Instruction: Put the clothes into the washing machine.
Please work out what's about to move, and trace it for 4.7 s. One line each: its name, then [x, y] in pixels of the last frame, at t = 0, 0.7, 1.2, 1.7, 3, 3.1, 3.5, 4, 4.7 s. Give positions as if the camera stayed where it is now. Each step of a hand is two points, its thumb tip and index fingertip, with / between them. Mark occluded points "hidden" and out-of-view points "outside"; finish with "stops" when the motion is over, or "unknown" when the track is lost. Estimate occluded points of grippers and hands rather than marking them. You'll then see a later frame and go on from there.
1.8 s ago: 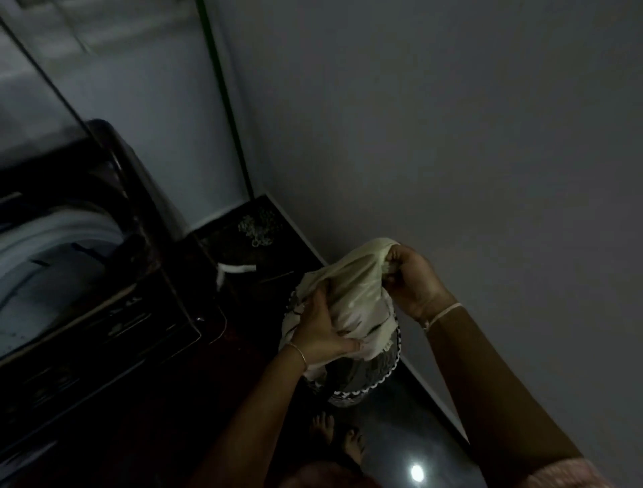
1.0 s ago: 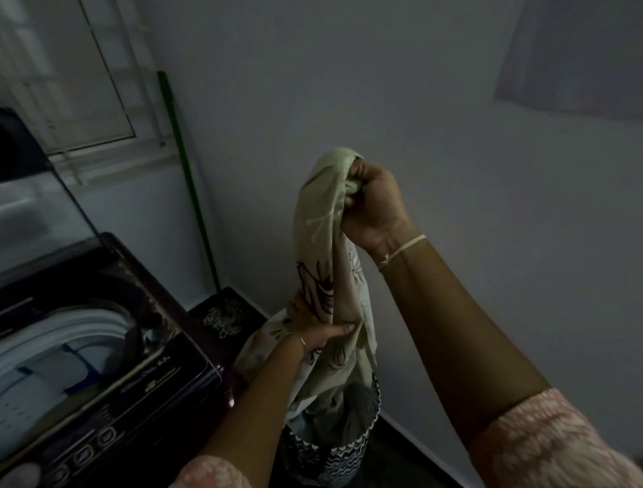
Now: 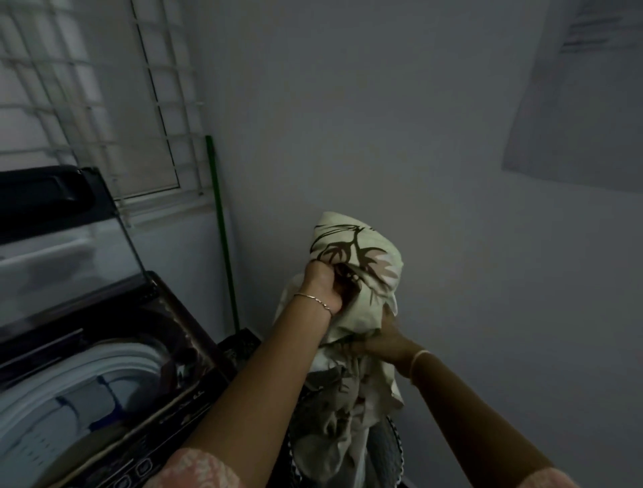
cream floral bedsheet: [352, 317] [338, 317] [345, 315] [347, 286] [329, 289] [328, 291] [323, 307] [321, 280] [337, 277]
left hand: [332, 254]/[356, 251] [320, 279]/[248, 257] [354, 296]/[318, 275] [337, 282]/[313, 274] [340, 318]/[297, 248] [348, 329]/[290, 261] [316, 278]/[296, 269] [290, 237]/[303, 240] [331, 259]/[320, 236]
right hand: [339, 349]/[363, 296] [367, 270]/[362, 262] [349, 238]/[328, 237] [357, 223]/[332, 219] [354, 259]/[331, 259] [349, 256]/[325, 261] [317, 252]/[308, 244] [312, 292]/[356, 246] [371, 222]/[343, 219]

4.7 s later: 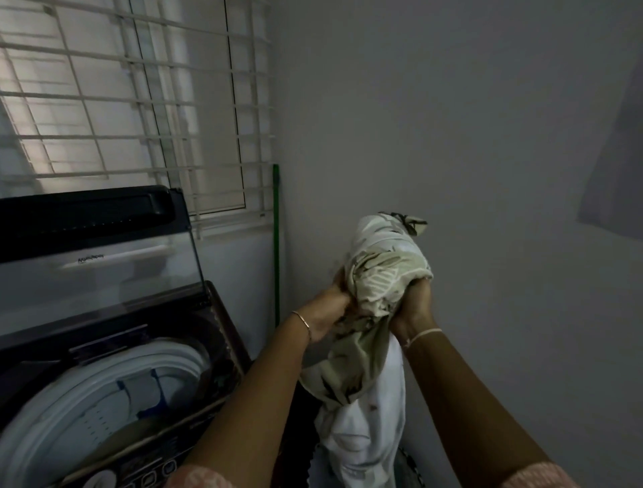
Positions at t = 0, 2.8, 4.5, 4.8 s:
cream floral bedsheet: [374, 317] [358, 270] [330, 291] [306, 325]
left hand: [370, 297]/[361, 271] [302, 277]/[321, 285] [295, 334]/[325, 327] [273, 303]/[303, 303]
right hand: [416, 264]/[387, 258] [413, 326]/[386, 331] [311, 337]/[297, 323] [338, 278]/[346, 264]

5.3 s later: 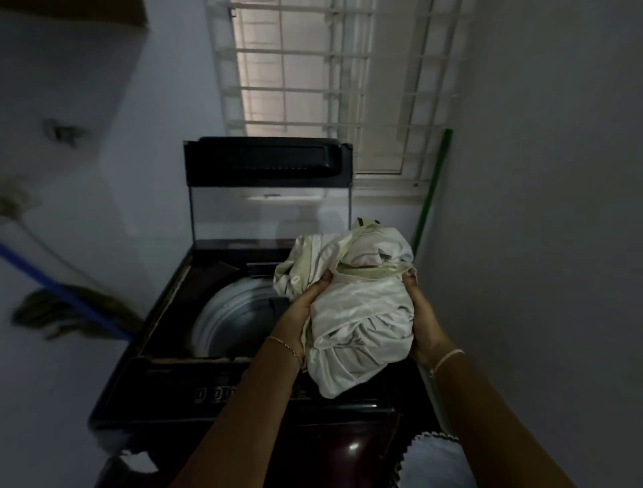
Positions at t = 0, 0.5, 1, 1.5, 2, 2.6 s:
cream floral bedsheet: [354, 304] [259, 275] [257, 299] [269, 352] [269, 354] [276, 343]
left hand: [330, 275]/[347, 289] [253, 255]/[263, 271] [248, 293]/[255, 302] [261, 335]/[254, 336] [254, 342]/[255, 344] [298, 285]/[301, 282]
right hand: [406, 271]/[370, 279] [303, 255]/[285, 262] [292, 285]/[281, 292] [289, 340]/[302, 336] [293, 333]/[301, 328] [321, 290]/[317, 283]

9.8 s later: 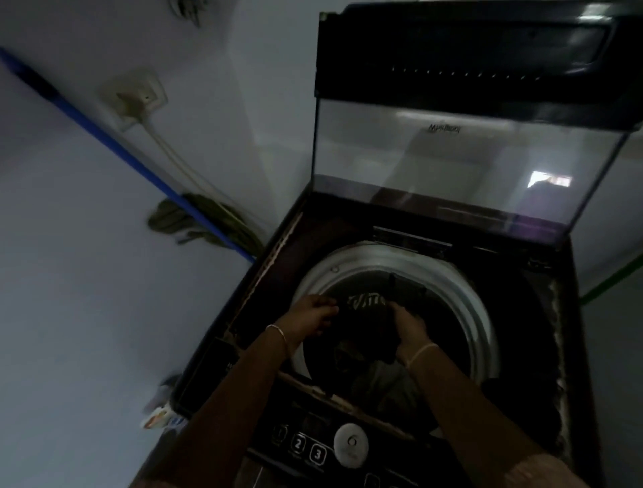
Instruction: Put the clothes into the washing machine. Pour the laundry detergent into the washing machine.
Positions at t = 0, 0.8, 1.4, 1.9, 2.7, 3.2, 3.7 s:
dark green T-shirt with white lettering: [362, 324] [334, 329] hidden hidden hidden hidden hidden
colorful detergent packet: [163, 413] [163, 413] [163, 413] [163, 413] [151, 412] [169, 411] [141, 412]
left hand: [337, 307]/[337, 304] [293, 293]/[296, 286] [54, 411]/[69, 397] outside [116, 451]/[122, 445] [148, 457]/[150, 450] [138, 447]/[144, 443]
right hand: [378, 299]/[379, 303] [346, 278]/[334, 281] [116, 325]/[97, 339] [62, 425]/[57, 432] [152, 410]/[165, 416] [168, 406]/[175, 413] [137, 402]/[141, 406]

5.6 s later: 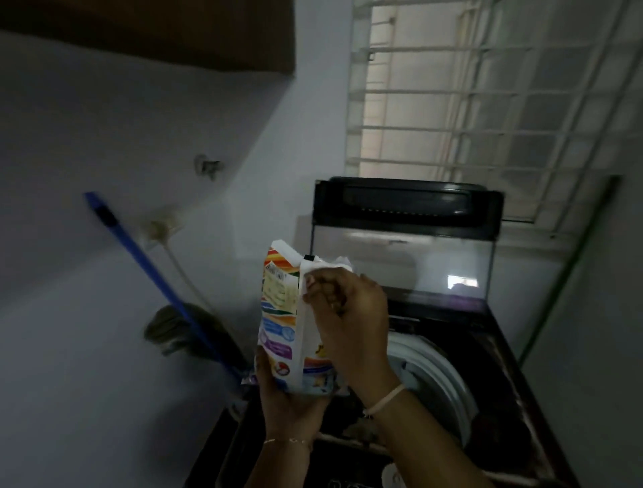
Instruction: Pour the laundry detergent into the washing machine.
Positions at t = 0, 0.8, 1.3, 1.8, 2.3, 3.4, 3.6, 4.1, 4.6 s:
colorful detergent packet: [296, 322] [360, 351] [376, 348] [386, 342] [414, 349] [446, 367] [448, 366] [451, 362] [455, 356]
left hand: [268, 344]/[301, 325] [330, 354]/[365, 355] [345, 356]/[366, 349] [345, 344]/[365, 345] [384, 363]/[398, 359] [425, 356]/[415, 345] [435, 352]/[419, 340] [429, 347]/[425, 332] [437, 338]/[431, 326]
right hand: [310, 278]/[306, 284] [389, 343]/[399, 323] [405, 342]/[403, 310] [421, 350]/[424, 321] [459, 345]/[455, 352] [507, 406]/[513, 401] [511, 407]/[511, 401] [513, 405]/[517, 404] [515, 400]/[518, 399]

